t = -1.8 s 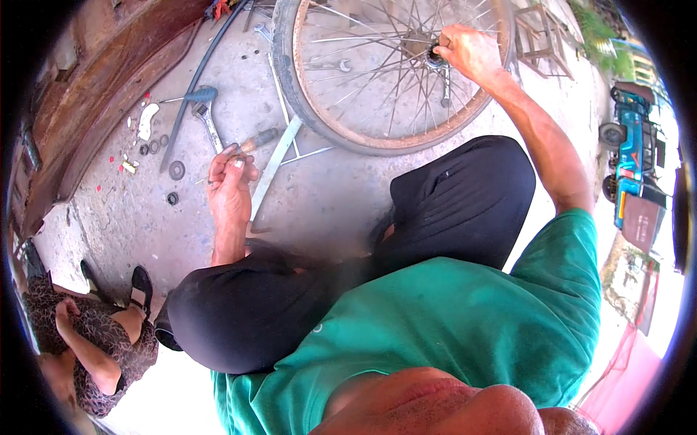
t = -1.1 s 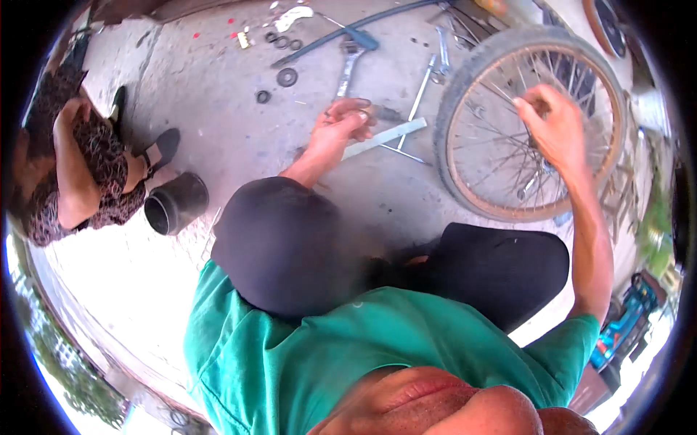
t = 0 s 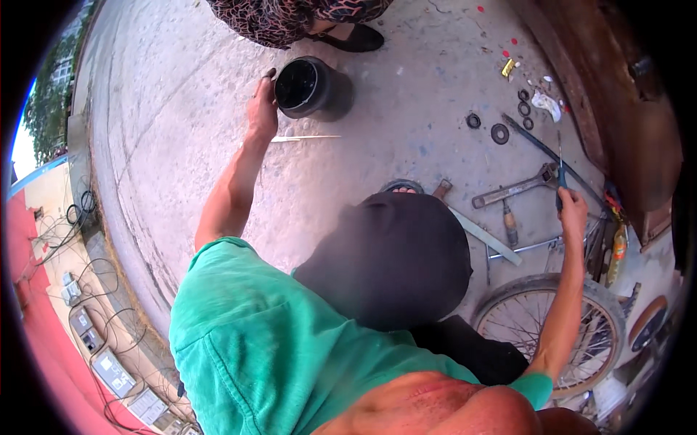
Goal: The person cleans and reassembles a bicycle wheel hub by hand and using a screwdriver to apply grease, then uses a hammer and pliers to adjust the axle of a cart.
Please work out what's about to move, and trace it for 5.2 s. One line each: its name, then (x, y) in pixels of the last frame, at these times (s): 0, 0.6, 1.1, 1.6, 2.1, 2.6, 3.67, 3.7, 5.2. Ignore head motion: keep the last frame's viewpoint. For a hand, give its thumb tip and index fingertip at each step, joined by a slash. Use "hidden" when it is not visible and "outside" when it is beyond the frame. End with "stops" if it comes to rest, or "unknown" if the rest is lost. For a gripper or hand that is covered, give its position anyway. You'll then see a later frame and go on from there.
blue-handled screwdriver: (562, 174) (438, 125) (408, 103) (412, 105) (388, 89) (382, 91) (381, 89) (383, 90) (577, 269)
black grease can: (313, 89) (355, 92) (360, 90) (361, 89) (363, 88) (362, 89) (363, 88) (363, 88) (411, 137)
left hand: (264, 81)/(274, 75) (334, 87)/(327, 71) (343, 86)/(334, 69) (343, 83)/(337, 67) (340, 79)/(334, 63) (338, 79)/(331, 62) (332, 75)/(328, 60) (332, 74)/(328, 60) (518, 217)/(554, 220)
right hand: (561, 191)/(561, 193) (467, 146)/(469, 136) (418, 117)/(429, 110) (429, 124)/(434, 101) (390, 102)/(406, 88) (388, 99)/(399, 94) (394, 99)/(401, 96) (397, 99)/(404, 96) (588, 292)/(571, 291)

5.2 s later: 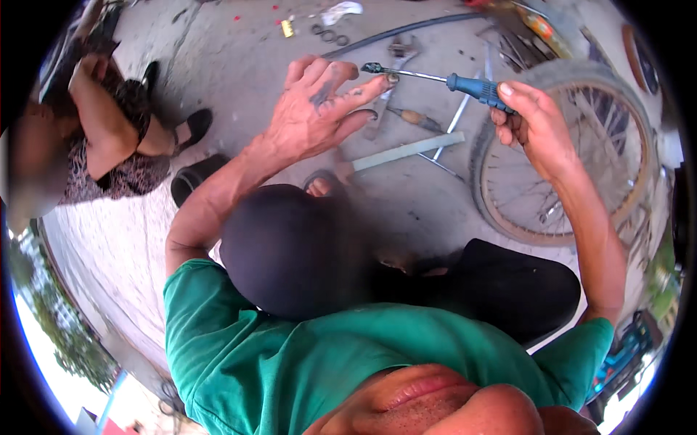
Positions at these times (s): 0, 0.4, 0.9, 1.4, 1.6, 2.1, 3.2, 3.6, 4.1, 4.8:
blue-handled screwdriver: (449, 82) (565, 121) hidden hidden hidden hidden hidden hidden hidden hidden
left hand: (359, 116)/(378, 81) (468, 92)/(507, 68) (558, 173)/(585, 178) (560, 189)/(582, 195) (561, 191)/(579, 191) (562, 197)/(573, 185) (557, 203)/(568, 184) (554, 210)/(564, 180) (548, 218)/(564, 182) (576, 211)/(574, 183)
right hand: (503, 83)/(493, 105) (597, 154)/(581, 149) (658, 197)/(651, 192) (650, 195)/(644, 191) (649, 193)/(643, 189) (648, 189)/(643, 184) (647, 184)/(640, 181) stops

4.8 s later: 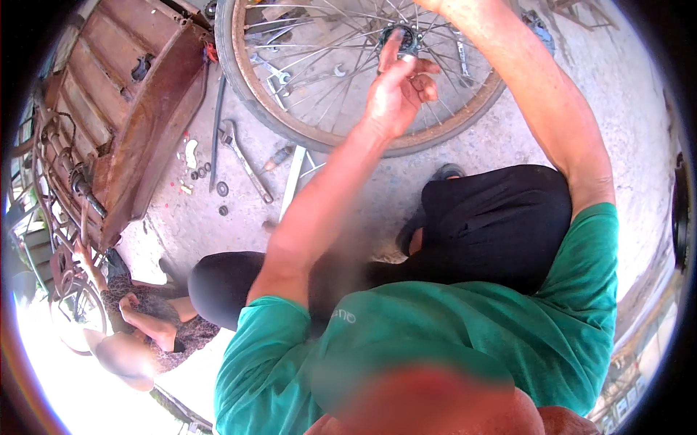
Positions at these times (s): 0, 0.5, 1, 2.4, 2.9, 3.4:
left hand: (409, 57)/(399, 34) (444, 73)/(402, 47) (436, 87)/(388, 50) (451, 81)/(399, 45) (386, 78)/(387, 38) (370, 68)/(382, 38)

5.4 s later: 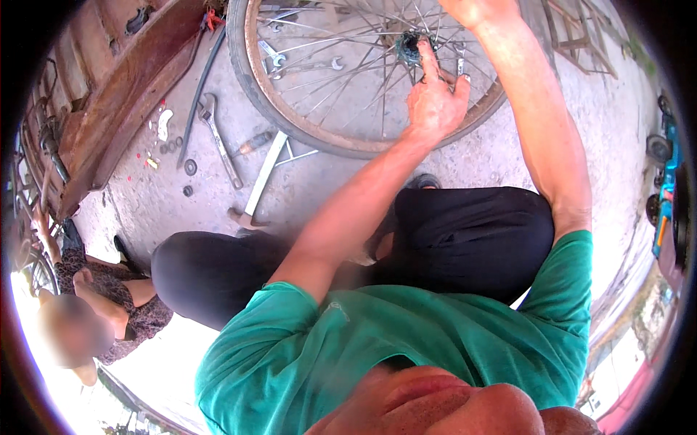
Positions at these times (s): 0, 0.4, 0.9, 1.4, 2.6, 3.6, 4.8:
blue-handled screwdriver: hidden hidden hidden hidden outside (186, 96) (208, 120)
left hand: (463, 84)/(412, 47) (454, 90)/(411, 46) (449, 88)/(403, 44) (452, 100)/(422, 57) (372, 144)/(388, 119) (55, 179)/(49, 177) (58, 129)/(65, 137)

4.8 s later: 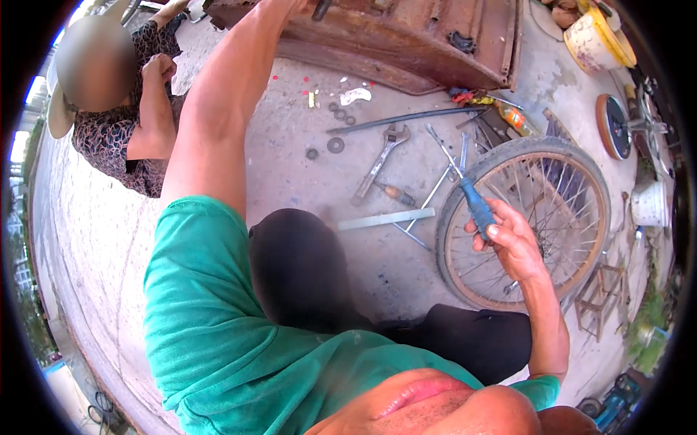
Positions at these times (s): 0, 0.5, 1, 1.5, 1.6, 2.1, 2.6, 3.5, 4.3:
blue-handled screwdriver: (464, 183) (459, 178) (454, 179) (457, 172) (445, 167) (362, 167) (331, 169) (316, 162) (316, 162)
left hand: outside outside outside (305, 15)/(291, 14) (298, 51)/(289, 42) (350, 179)/(356, 175) (333, 189)/(341, 179) (313, 183)/(318, 171) (350, 182)/(354, 161)
right hand: (490, 229)/(474, 203) (488, 221)/(473, 198) (486, 221)/(473, 197) (477, 216)/(470, 192) (468, 212)/(461, 190) (363, 198)/(368, 187) (330, 209)/(333, 200) (381, 191)/(384, 181) (401, 201)/(405, 191)

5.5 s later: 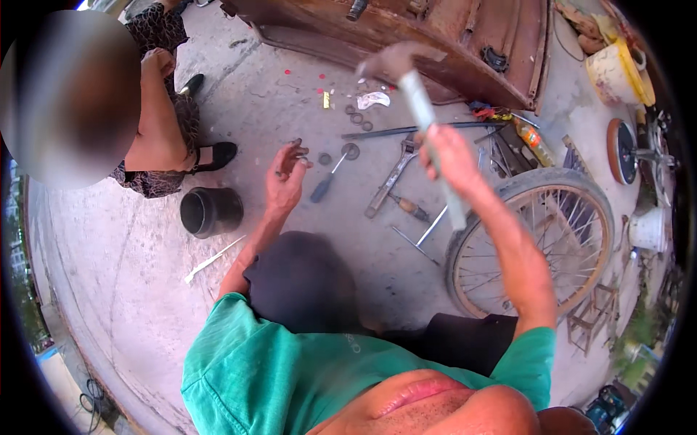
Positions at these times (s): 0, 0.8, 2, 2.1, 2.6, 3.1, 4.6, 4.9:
claw hammer with pale handle: (427, 122) (488, 14) (487, 10) (480, 10) outside outside outside outside
left hand: (301, 162)/(298, 143) (305, 179)/(303, 160) outside outside outside stops
right hand: (430, 126)/(420, 143) outside/(472, 15) (487, 4)/(485, 35) (479, 4)/(478, 38) outside/(481, 29) outside/(475, 22) outside/(495, 4) outside/(493, 6)

